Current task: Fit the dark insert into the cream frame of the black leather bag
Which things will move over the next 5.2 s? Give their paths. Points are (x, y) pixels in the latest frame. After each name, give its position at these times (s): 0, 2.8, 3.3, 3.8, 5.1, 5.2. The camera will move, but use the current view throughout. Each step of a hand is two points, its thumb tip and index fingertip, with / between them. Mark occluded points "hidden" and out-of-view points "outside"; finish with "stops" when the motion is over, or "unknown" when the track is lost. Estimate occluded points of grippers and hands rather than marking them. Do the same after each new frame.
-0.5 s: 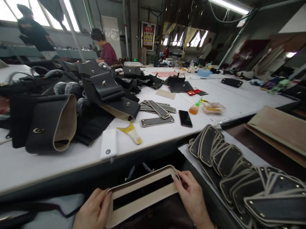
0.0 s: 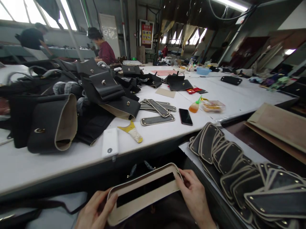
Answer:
dark insert with cream-edged base: outside outside outside outside (126, 166) (132, 168)
left hand: (114, 196)/(116, 193) outside outside outside (110, 216)/(97, 191) (109, 201)/(99, 193)

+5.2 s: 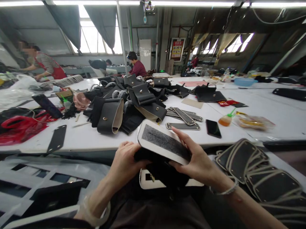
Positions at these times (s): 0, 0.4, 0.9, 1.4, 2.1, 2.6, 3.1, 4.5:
black leather bag with cream frame: (165, 184) (165, 184) (165, 184) (165, 184) (167, 195) (170, 195) (172, 196) (170, 195)
dark insert with cream-edged base: (164, 146) (171, 148) (173, 146) (171, 157) (170, 173) (171, 177) (171, 178) (174, 175)
left hand: (148, 161)/(144, 155) (147, 159)/(145, 159) (150, 157)/(151, 157) (155, 173)/(158, 163) (137, 178)/(148, 178) (139, 176)/(150, 175) (140, 173)/(155, 172) (141, 173)/(154, 175)
right hand: (172, 160)/(172, 128) (175, 163)/(177, 135) (175, 162)/(177, 135) (183, 173)/(177, 145) (178, 188)/(164, 162) (183, 185)/(162, 169) (183, 187)/(163, 177) (168, 181)/(158, 177)

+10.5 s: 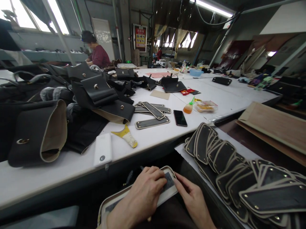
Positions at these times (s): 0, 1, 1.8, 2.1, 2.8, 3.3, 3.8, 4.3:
black leather bag with cream frame: (146, 210) (150, 215) (150, 215) (150, 215) (152, 213) (153, 210) (148, 213) (147, 214)
dark insert with cream-edged base: (140, 198) (146, 200) (146, 200) (146, 199) (147, 198) (151, 197) (146, 200) (143, 201)
left hand: (163, 188)/(171, 187) (167, 169)/(171, 172) (165, 171)/(174, 175) (167, 171)/(174, 174) (167, 173)/(173, 175) (169, 171)/(173, 177) (174, 175)/(172, 175) (170, 169)/(169, 169)
right hand: (174, 180)/(170, 172) (173, 183)/(171, 178) (176, 175)/(177, 184) (173, 172)/(175, 178) (172, 172)/(174, 179) (170, 175)/(173, 175) (170, 180)/(174, 177) (170, 175)/(173, 177)

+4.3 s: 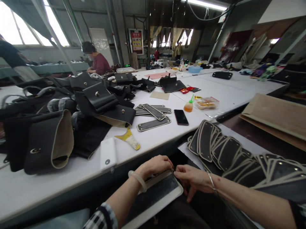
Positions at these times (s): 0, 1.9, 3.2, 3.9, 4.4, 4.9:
black leather bag with cream frame: (153, 213) (150, 216) (154, 210) (153, 213) (150, 208) (150, 206)
left hand: (173, 168)/(173, 169) (104, 223)/(121, 200) (112, 215)/(119, 203) (112, 212)/(116, 198) (110, 210)/(117, 197) (113, 208)/(116, 192)
right hand: (173, 174)/(178, 176) (119, 228)/outside (124, 224)/(111, 220) (180, 162)/(177, 160) (172, 172)/(166, 167) (172, 170)/(165, 169)

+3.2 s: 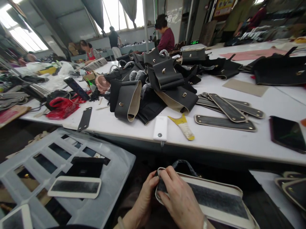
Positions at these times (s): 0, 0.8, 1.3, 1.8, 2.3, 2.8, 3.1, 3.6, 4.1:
black leather bag with cream frame: (201, 210) (196, 209) (197, 204) (196, 202) (196, 205) (201, 203) (201, 205) (197, 203) (199, 203)
dark insert with cream-edged base: (201, 198) (195, 193) (195, 192) (197, 193) (200, 192) (199, 192) (200, 193) (198, 191) (198, 190)
left hand: (158, 176)/(162, 172) (159, 175)/(161, 167) (158, 173)/(162, 166) (160, 173)/(162, 161) (202, 182)/(215, 180) (206, 184)/(227, 187) (208, 188)/(227, 192) (211, 191)/(224, 192) (212, 193)/(226, 191)
right hand: (166, 191)/(157, 179) (272, 198)/(257, 187) (247, 198)/(229, 182) (245, 194)/(225, 182) (204, 163)/(203, 171) unknown

